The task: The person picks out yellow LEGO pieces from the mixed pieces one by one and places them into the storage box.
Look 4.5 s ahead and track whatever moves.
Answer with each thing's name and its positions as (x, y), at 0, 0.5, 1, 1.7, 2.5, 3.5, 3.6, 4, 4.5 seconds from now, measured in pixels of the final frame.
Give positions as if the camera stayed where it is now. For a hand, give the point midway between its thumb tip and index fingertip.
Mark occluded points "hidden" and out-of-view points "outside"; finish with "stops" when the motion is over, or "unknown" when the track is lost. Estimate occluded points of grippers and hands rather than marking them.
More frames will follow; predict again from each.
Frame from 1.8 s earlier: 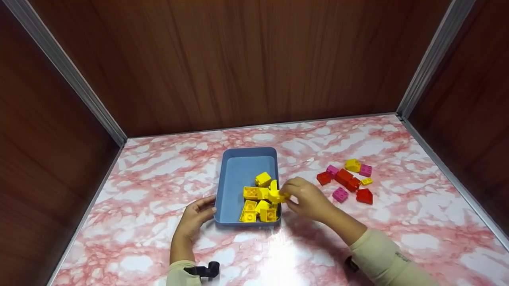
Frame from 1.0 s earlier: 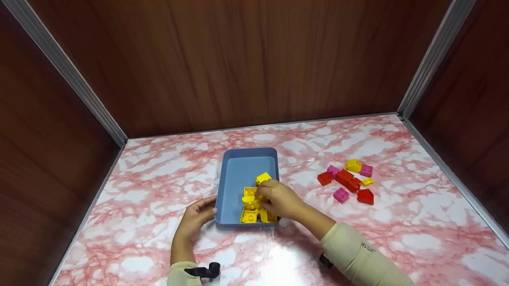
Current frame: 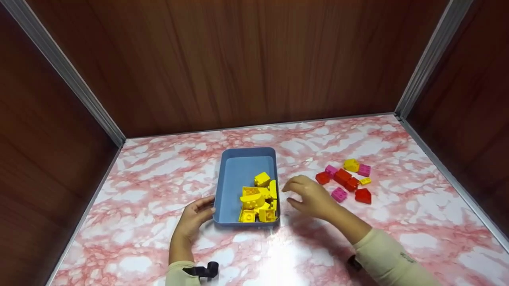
small flat yellow LEGO piece: (365, 181) (365, 181) (365, 181) (365, 180) (369, 179) (342, 179) (337, 183) (315, 190) (289, 197)
right hand: (289, 194) (323, 183) (360, 175) (365, 178) (368, 178) (342, 178) (335, 181) (317, 188) (292, 194)

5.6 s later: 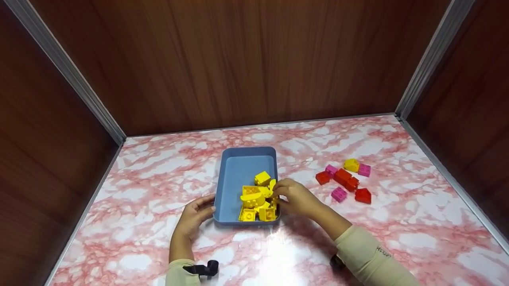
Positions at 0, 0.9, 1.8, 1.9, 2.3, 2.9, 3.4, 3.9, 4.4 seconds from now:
yellow sloped LEGO brick: (352, 164) (352, 164) (351, 165) (351, 165) (349, 166) (354, 164) (355, 166) (347, 171) (326, 178)
right hand: (278, 197) (325, 176) (354, 161) (353, 161) (353, 162) (355, 162) (357, 164) (350, 170) (330, 177)

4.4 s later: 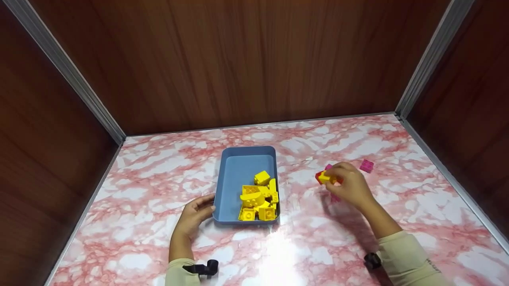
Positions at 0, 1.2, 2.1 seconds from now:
yellow sloped LEGO brick: (326, 178) (268, 185) (270, 182)
right hand: (330, 177) (271, 182) (275, 180)

